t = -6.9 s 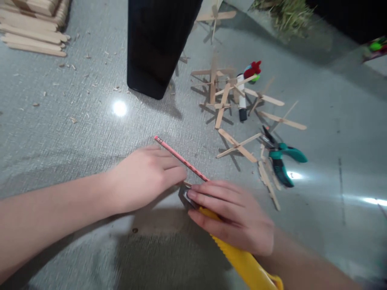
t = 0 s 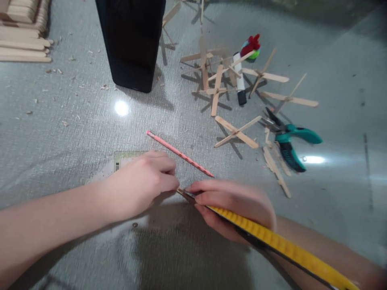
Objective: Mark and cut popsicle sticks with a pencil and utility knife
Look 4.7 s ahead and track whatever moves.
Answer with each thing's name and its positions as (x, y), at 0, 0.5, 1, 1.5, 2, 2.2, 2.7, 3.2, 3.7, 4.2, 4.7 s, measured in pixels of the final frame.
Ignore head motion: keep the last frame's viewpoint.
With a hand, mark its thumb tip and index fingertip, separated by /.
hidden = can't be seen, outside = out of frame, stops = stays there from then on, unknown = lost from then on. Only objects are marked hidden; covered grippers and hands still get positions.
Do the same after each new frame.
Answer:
yellow utility knife: (275, 244) (275, 237) (299, 239) (275, 222) (265, 222) (264, 230) (264, 229) (262, 229) (257, 245) (254, 247) (263, 235)
wooden popsicle stick: (180, 192) (180, 193) (177, 189) (176, 184) (176, 185) (177, 185) (174, 183) stops
left hand: (171, 184)/(167, 196) (171, 185)/(167, 198) (170, 185)/(169, 195) (166, 178)/(167, 188) (165, 177)/(164, 186) (167, 192)/(163, 192) (162, 215)/(171, 188) (163, 217)/(170, 185) (174, 217)/(173, 182) (179, 216)/(172, 182) (179, 217)/(172, 182)
right hand: (203, 203)/(196, 206) (204, 202)/(197, 208) (217, 199)/(218, 205) (199, 194)/(197, 197) (195, 197)/(190, 198) (195, 199)/(188, 199) (196, 195)/(187, 197) (193, 196)/(186, 197) (189, 203)/(185, 210) (191, 201)/(206, 225) (203, 201)/(196, 205)

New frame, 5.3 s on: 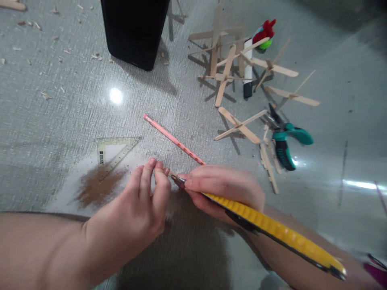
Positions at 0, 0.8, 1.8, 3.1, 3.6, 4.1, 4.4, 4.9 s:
yellow utility knife: (260, 224) (262, 237) (263, 220) (259, 221) (259, 223) (258, 222) (255, 225) (258, 241)
left hand: (169, 209)/(167, 172) (168, 202)/(166, 172) (164, 214)/(167, 173) (165, 213)/(167, 173) (164, 215)/(167, 173) (164, 215)/(167, 173) (166, 213)/(168, 173) (169, 217)/(168, 172)
right hand: (191, 193)/(187, 196) (191, 200)/(184, 203) (188, 188)/(184, 185) (188, 190)/(178, 184) (189, 189)/(179, 187) (188, 193)/(179, 188) (187, 192)/(177, 188) (185, 195)/(176, 192)

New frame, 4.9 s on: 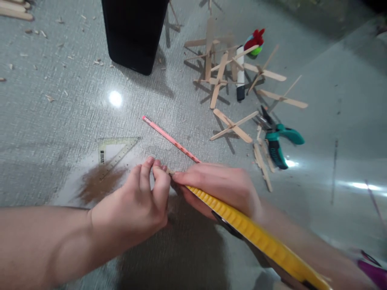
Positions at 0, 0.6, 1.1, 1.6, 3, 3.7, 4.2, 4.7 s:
yellow utility knife: (248, 231) (255, 209) (251, 206) (250, 206) (261, 209) (248, 212) (255, 226) (293, 220)
left hand: (167, 215)/(166, 170) (168, 210)/(165, 171) (165, 202)/(164, 170) (167, 201)/(164, 170) (161, 193)/(165, 172) (167, 205)/(165, 172) (169, 204)/(166, 170) (167, 196)/(164, 171)
right hand: (182, 191)/(173, 189) (191, 186)/(184, 185) (188, 183)/(179, 181) (187, 184)/(179, 181) (192, 183)/(187, 179) (185, 186)/(180, 187) (188, 190)/(182, 190) (207, 180)/(207, 182)

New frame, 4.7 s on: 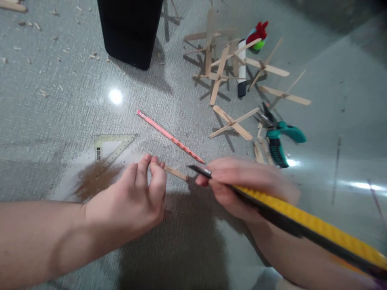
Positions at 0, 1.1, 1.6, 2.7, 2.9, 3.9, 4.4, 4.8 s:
yellow utility knife: (290, 219) (299, 202) (255, 207) (244, 218) (246, 218) (249, 213) (244, 212) (244, 223)
wooden popsicle stick: (168, 169) (168, 180) (165, 170) stops
left hand: (164, 194)/(162, 168) (164, 172)/(160, 172) (154, 200)/(161, 184) (162, 193)/(166, 175) (159, 190)/(167, 174) (155, 192)/(163, 178) (154, 192)/(163, 178) (158, 194)/(163, 182)
right hand: (204, 178)/(204, 180) (211, 166)/(212, 164) (187, 181)/(182, 179) (183, 186)/(176, 186) (184, 187)/(177, 187) (188, 185)/(184, 188) (183, 188)/(178, 188) (182, 190)/(175, 190)

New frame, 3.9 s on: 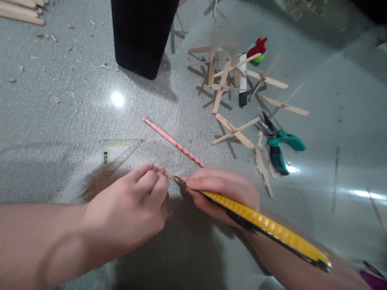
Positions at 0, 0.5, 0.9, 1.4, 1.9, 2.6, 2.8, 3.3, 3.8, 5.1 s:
yellow utility knife: (254, 220) (249, 219) (249, 230) (252, 228) (250, 222) (247, 214) (247, 220) (253, 227) (253, 221) (231, 236)
left hand: (160, 196)/(167, 183) (159, 197)/(167, 183) (163, 199)/(167, 187) (161, 196)/(165, 188) (159, 198)/(163, 190) (163, 199)/(171, 181) (166, 199)/(172, 179) (170, 199)/(171, 174) (162, 192)/(164, 184) (160, 173)/(157, 183)
right hand: (192, 190)/(190, 193) (187, 193)/(184, 193) stops

